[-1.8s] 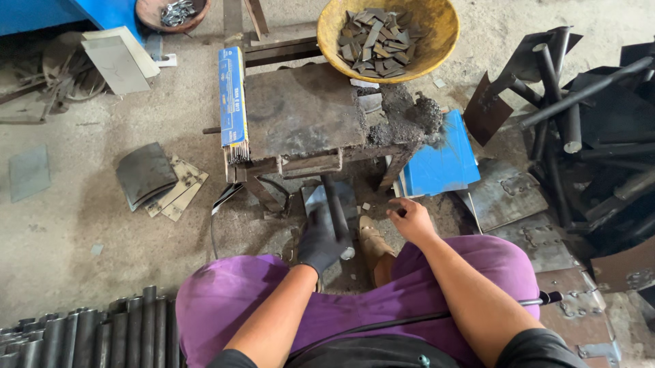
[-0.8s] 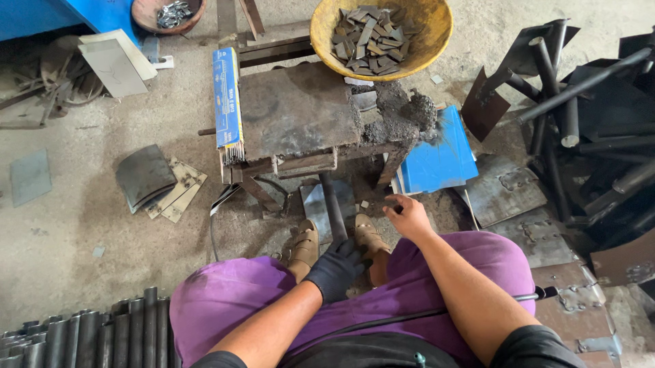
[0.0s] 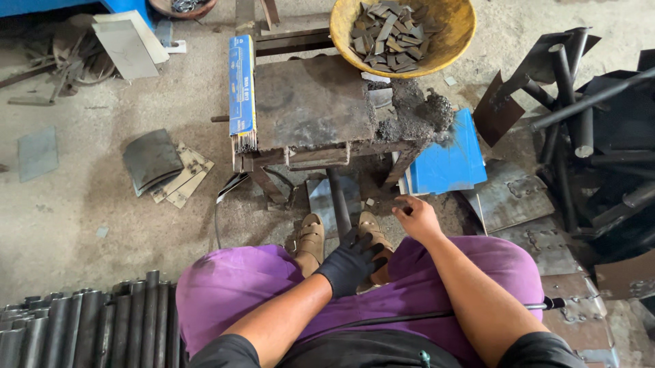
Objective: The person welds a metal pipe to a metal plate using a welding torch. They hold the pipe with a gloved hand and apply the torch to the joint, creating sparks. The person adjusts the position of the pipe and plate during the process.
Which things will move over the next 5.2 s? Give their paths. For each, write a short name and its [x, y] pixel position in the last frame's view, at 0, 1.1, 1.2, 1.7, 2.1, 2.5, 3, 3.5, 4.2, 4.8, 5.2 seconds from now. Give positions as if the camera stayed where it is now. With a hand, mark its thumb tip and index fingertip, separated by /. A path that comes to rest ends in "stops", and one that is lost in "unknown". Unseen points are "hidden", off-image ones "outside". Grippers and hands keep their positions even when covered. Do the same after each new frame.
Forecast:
metal pipe with attached plate: [337, 199] [341, 200] [341, 200] [341, 200] [341, 200] [341, 200] [341, 200] [341, 200] [341, 200] [343, 211] [343, 197]
left hand: [365, 277]/[386, 255] [284, 208]/[253, 195] [284, 206]/[252, 195] [292, 212]/[262, 201] [340, 254]/[345, 213] [330, 239]/[316, 199] [314, 224]/[285, 192] [352, 257]/[373, 229] [334, 241]/[346, 210] [321, 239]/[312, 198] [361, 240]/[367, 230]
right hand: [394, 210]/[398, 198] [394, 210]/[398, 200] [394, 213]/[397, 202] [378, 243]/[369, 223] [384, 231]/[383, 211] [387, 229]/[388, 209] [387, 225]/[392, 205] [386, 223]/[392, 204] [393, 220]/[400, 198] [422, 208]/[435, 183] [430, 195]/[440, 175]

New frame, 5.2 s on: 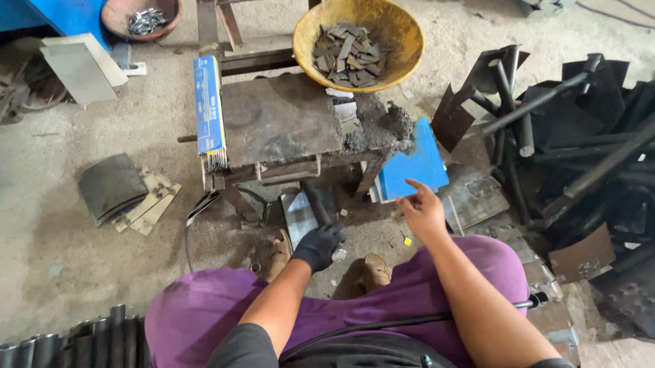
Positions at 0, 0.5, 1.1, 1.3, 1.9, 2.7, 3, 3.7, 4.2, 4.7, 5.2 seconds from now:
metal pipe with attached plate: [316, 210] [327, 226] [345, 221] [345, 216] [334, 220] [292, 146] [289, 139] [276, 160] [268, 142] [298, 163] [302, 143]
left hand: [338, 251]/[343, 240] [327, 208]/[326, 198] [341, 139]/[319, 97] [359, 118]/[337, 96] [319, 125]/[323, 76] [317, 117]/[338, 73] [316, 105]/[330, 66] [286, 129]/[297, 80] [235, 76]/[227, 34] [335, 119]/[348, 48] [351, 97]/[339, 34]
right hand: [399, 199]/[406, 180] [397, 191]/[406, 174] [426, 164]/[421, 160] [425, 166]/[420, 162] [426, 162]/[420, 160] [395, 176]/[391, 173] [386, 188]/[386, 181] [295, 163]/[311, 129] [290, 165]/[310, 124] [332, 150]/[352, 116] [349, 149]/[371, 123]

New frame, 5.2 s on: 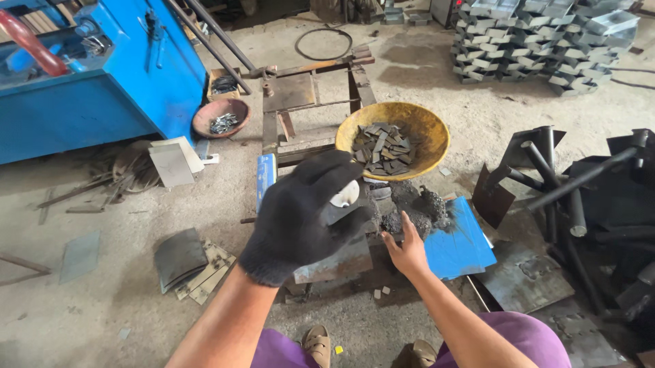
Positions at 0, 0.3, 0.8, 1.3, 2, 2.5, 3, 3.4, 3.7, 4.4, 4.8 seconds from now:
metal pipe with attached plate: [336, 235] [324, 207] stops
small flat metal strip: hidden hidden hidden hidden [372, 286] [347, 278] [350, 279] [346, 277] [339, 245] hidden hidden
welding electrode holder with rod: hidden hidden hidden hidden hidden hidden hidden hidden [541, 255] [481, 201] [437, 225]
left hand: [370, 208]/[359, 167] [250, 221]/[250, 216] [287, 240]/[286, 244] [284, 235]/[282, 238] [370, 291]/[372, 287] [347, 285]/[348, 285] [353, 287]/[353, 283] [349, 287]/[348, 283] [342, 254]/[341, 253] [328, 200]/[324, 201] [326, 198]/[322, 196]
right hand: [384, 234]/[405, 211] [396, 207]/[399, 199] [372, 162]/[377, 161] [386, 160]/[386, 154] [388, 289]/[394, 284] [554, 281]/[564, 278] [585, 255]/[582, 256] [588, 238]/[574, 236] [559, 214]/[539, 211] [443, 209]/[472, 200] [414, 234]/[425, 227]

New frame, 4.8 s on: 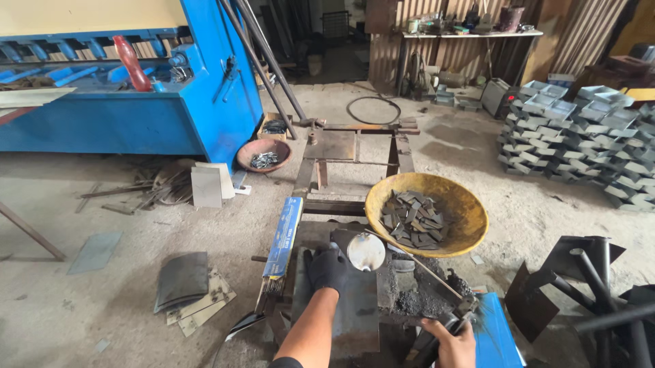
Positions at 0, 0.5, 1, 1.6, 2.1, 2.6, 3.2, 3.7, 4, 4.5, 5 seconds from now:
welding electrode holder with rod: [456, 319] [437, 321] [435, 322] [434, 324] [425, 322] [424, 322] [416, 325] [403, 333] [406, 335] [401, 341] [425, 333]
right hand: [429, 322]/[444, 316] [411, 323]/[430, 313] [413, 325]/[429, 313] [409, 326]/[428, 316] [396, 329]/[422, 317] [396, 329]/[420, 315] [390, 333]/[421, 315] [384, 338]/[411, 318] [383, 344]/[411, 326] [385, 348]/[408, 324] [396, 341]/[418, 328]

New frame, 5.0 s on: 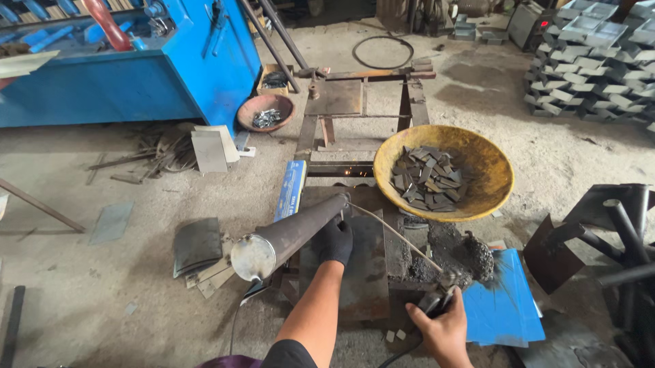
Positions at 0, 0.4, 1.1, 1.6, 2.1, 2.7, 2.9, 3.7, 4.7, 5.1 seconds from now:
welding electrode holder with rod: [438, 297] [437, 299] [417, 308] [419, 311] [422, 312] [422, 312] [423, 311] [422, 308] [449, 307] [442, 312]
right hand: [408, 306]/[431, 292] [414, 304]/[434, 286] [400, 314]/[423, 289] [401, 316]/[426, 292] [403, 319]/[426, 295] [402, 319]/[427, 296] [401, 319]/[426, 297] [401, 316]/[424, 297] [439, 297]/[453, 288] [431, 304]/[442, 298]

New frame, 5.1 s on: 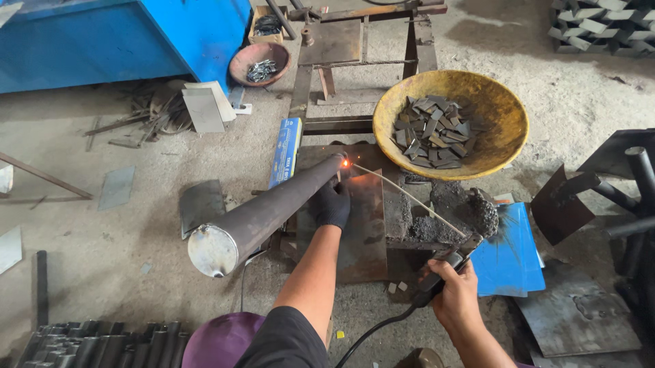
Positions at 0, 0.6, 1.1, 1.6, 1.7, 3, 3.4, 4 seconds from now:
metal pipe with attached plate: [300, 204] [300, 204] [300, 204] [300, 204] [300, 204] [300, 204] [300, 204] [321, 243]
welding electrode holder with rod: [445, 270] [436, 270] [430, 272] [433, 270] [433, 269] [445, 270] [456, 265] [469, 256]
left hand: [343, 183]/[333, 177] [344, 185]/[341, 189] [339, 185]/[334, 184] [342, 186]/[337, 187] [342, 186]/[337, 187] [341, 188]/[336, 190] [330, 211]/[305, 199] [340, 211]/[329, 173]
right hand: [434, 262]/[445, 256] [420, 266]/[434, 259] [420, 265]/[433, 254] [420, 266]/[431, 255] [420, 266]/[431, 255] [434, 256]/[448, 250] [449, 251]/[468, 242] [463, 239]/[479, 235]

